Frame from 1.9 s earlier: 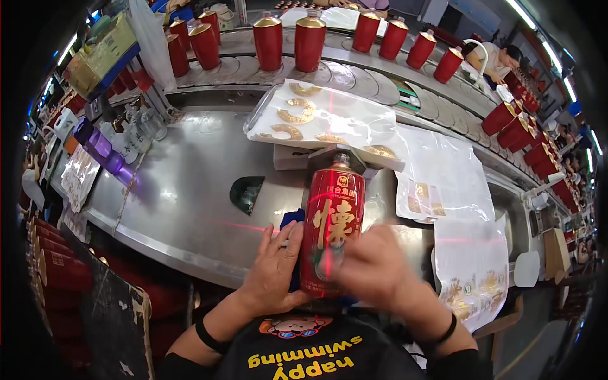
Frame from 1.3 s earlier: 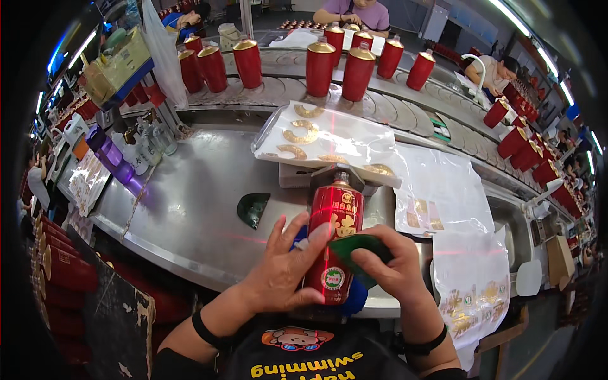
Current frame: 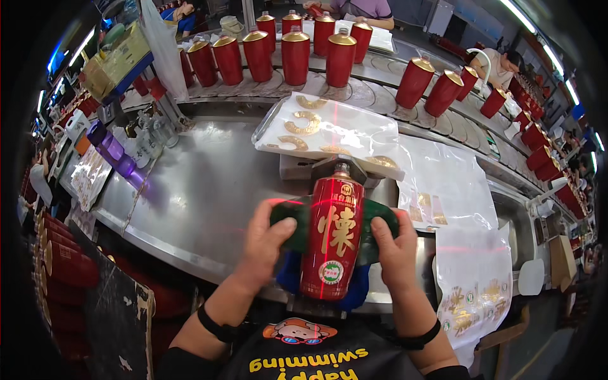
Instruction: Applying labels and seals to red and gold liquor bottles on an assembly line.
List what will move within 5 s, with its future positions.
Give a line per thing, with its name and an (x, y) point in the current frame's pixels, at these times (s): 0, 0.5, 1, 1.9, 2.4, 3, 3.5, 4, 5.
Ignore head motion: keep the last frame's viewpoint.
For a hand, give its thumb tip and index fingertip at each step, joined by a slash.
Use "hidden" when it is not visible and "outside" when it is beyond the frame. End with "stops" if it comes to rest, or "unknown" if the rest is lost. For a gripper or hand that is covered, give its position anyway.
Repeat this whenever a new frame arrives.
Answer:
green plastic scraper: (377, 231) (354, 272) (368, 255) (364, 221) (353, 173) (345, 288) (339, 328) (335, 331) (414, 223)
dark green rounded scraper: (292, 223) (309, 271) (296, 250) (319, 212) (296, 216) (279, 223) stops
left hand: (296, 222)/(297, 206) (307, 269)/(303, 246) (301, 247)/(298, 227) (322, 208)/(322, 190) (296, 217)/(299, 198) (276, 227)/(263, 202) (318, 289)/(300, 230) (322, 286)/(304, 233) (318, 287)/(304, 222)
right hand: (373, 220)/(375, 215) (347, 266)/(358, 251) (365, 247)/(373, 236) (358, 211)/(364, 199) (348, 191)/(348, 174) (345, 280)/(334, 270) (349, 316)/(339, 304) (343, 312)/(333, 303) (416, 237)/(412, 220)

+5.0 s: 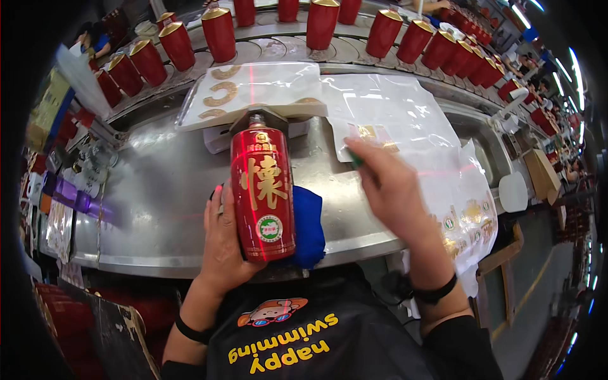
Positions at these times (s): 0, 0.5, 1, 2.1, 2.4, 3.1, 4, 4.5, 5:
green plastic scraper: (354, 156) hidden hidden (334, 177) hidden hidden hidden hidden hidden
small square gold decal: (361, 136) (361, 136) (346, 143) (274, 171) (271, 187) (356, 80) (309, 117) (249, 161) (256, 170)
left hand: (274, 252)/(232, 187) (277, 255)/(230, 193) (277, 253)/(229, 191) (270, 186)/(260, 168) (273, 183)/(265, 167) (266, 229)/(255, 187) (280, 259)/(246, 189) (259, 241)/(225, 166) (250, 173)/(232, 144)
right hand: (361, 170)/(349, 152) (379, 149)/(364, 141) (366, 165)/(344, 154) (307, 170)/(307, 168) (295, 176)/(292, 157) (360, 80)/(369, 81) (331, 124)/(340, 116) (271, 175)/(280, 164) (284, 161)/(276, 140)

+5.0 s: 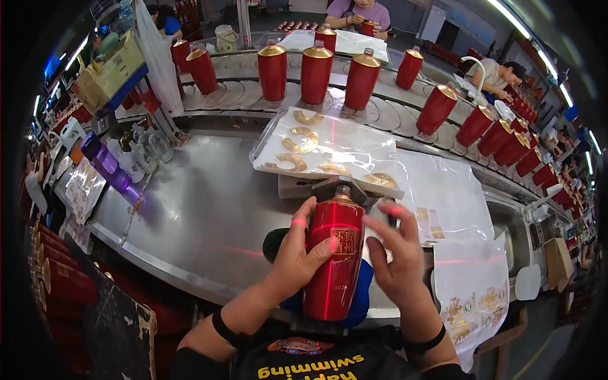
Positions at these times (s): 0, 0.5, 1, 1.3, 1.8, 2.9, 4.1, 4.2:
green plastic scraper: hidden hidden hidden hidden hidden (378, 255) (380, 242) (374, 247)
left hand: (334, 241)/(314, 203) (342, 250)/(313, 200) (336, 253)/(309, 201) (339, 258)/(310, 201) unknown
right hand: (367, 238)/(367, 220) (348, 266)/(351, 235) (345, 269)/(349, 236) (345, 268)/(350, 235) (348, 265)/(351, 233) (371, 264)/(371, 250) (372, 236)/(374, 231) (376, 237)/(375, 234)

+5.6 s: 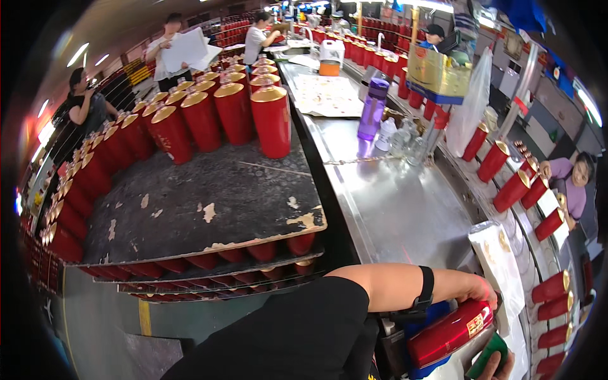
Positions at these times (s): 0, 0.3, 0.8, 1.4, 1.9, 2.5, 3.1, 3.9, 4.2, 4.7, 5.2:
red bottle with gold lettering: (452, 332) (425, 316) (126, 159) (121, 164) (133, 140) hidden hidden hidden hidden hidden hidden
green plastic scraper: (488, 355) (492, 352) (406, 289) (416, 262) (511, 245) hidden hidden hidden hidden hidden hidden
dark green rounded scraper: (428, 291) (428, 291) (428, 291) (428, 291) (428, 291) (428, 291) (433, 281) (422, 220) stops
small square gold decal: (476, 324) (441, 307) (124, 149) hidden hidden hidden hidden hidden hidden hidden hidden
plain red bottle with gold top: hidden hidden hidden hidden (510, 225) (532, 234) (555, 236) (432, 257) (418, 260) (420, 251) (422, 249)
curved gold decal: (487, 322) (487, 322) (487, 322) (487, 322) (487, 322) (487, 322) (487, 322) (487, 322) (487, 322) (485, 305) (498, 307)
left hand: (492, 310)/(487, 313) (472, 263)/(470, 268) (101, 126)/(104, 123) (107, 140)/(101, 144) (118, 131)/(114, 127) (344, 250)/(344, 246) (408, 304)/(429, 296) (428, 282)/(437, 227) (410, 285)/(425, 227) (413, 237)/(426, 219) (421, 267)/(420, 209)
right hand: (497, 352)/(500, 348) (502, 353)/(504, 345) (418, 288)/(426, 271) (423, 248)/(434, 240) (519, 228)/(513, 210) (551, 221)/(555, 216) (582, 216)/(583, 223) (478, 247)/(482, 240) (503, 305)/(495, 295) (501, 299)/(505, 302) (506, 306)/(508, 310)

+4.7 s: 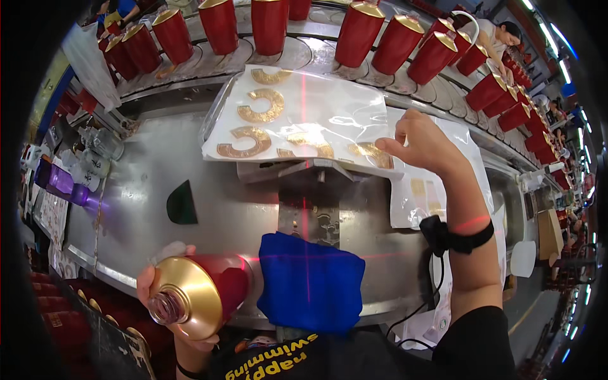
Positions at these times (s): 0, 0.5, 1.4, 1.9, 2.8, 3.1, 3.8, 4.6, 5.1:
plain red bottle with gold top: (201, 291) (200, 288) (208, 274) (183, 239) (179, 241) (178, 246) (196, 274) (225, 283) (223, 293)
curved gold decal: (372, 153) (396, 157) (421, 153) (435, 160) (418, 144) (419, 153) (414, 157) hidden outside
left hand: (171, 313)/(152, 271) (213, 341)/(146, 252) (240, 303)/(163, 255) (121, 223)/(151, 202) (113, 226)/(143, 201) (115, 229)/(146, 204) (195, 314)/(156, 224) (184, 291)/(194, 229) (208, 318)/(187, 245)
right hand: (386, 145)/(396, 140) (403, 147)/(410, 146) (427, 138)/(434, 144) (439, 148)/(444, 154) (422, 123)/(424, 133) (420, 125)/(422, 135) (412, 137)/(418, 145) (215, 314)/(238, 307) (254, 269)/(258, 274)

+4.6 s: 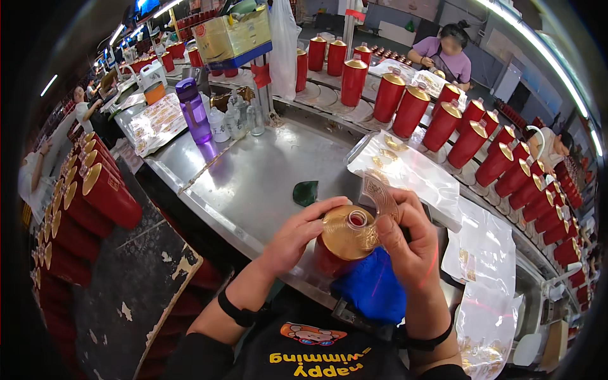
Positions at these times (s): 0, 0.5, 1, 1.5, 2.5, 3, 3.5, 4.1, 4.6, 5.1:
plain red bottle with gold top: (344, 240) (345, 242) (347, 236) (350, 232) (348, 230) (350, 227) (351, 227) (352, 229) (351, 223) (351, 222)
curved gold decal: (377, 204) (375, 220) (369, 212) (373, 214) (371, 213) (373, 212) (374, 213) (376, 209) (375, 206) (375, 203)
left hand: (324, 225)/(343, 200) (338, 244)/(337, 204) (336, 239)/(337, 200) (332, 230)/(342, 198) (331, 222)/(342, 196) (339, 229)/(343, 195) (338, 221)/(347, 198) (327, 244)/(319, 209) (360, 265)/(337, 213) (353, 239)/(327, 198)
right hand: (379, 220)/(383, 229) (385, 226)/(378, 235) (370, 229)/(367, 215) (367, 235)/(369, 217) (371, 229)/(370, 210) (364, 230)/(369, 208) (364, 231)/(370, 206) (367, 230)/(371, 207) (362, 232)/(371, 208) (368, 220)/(372, 207)

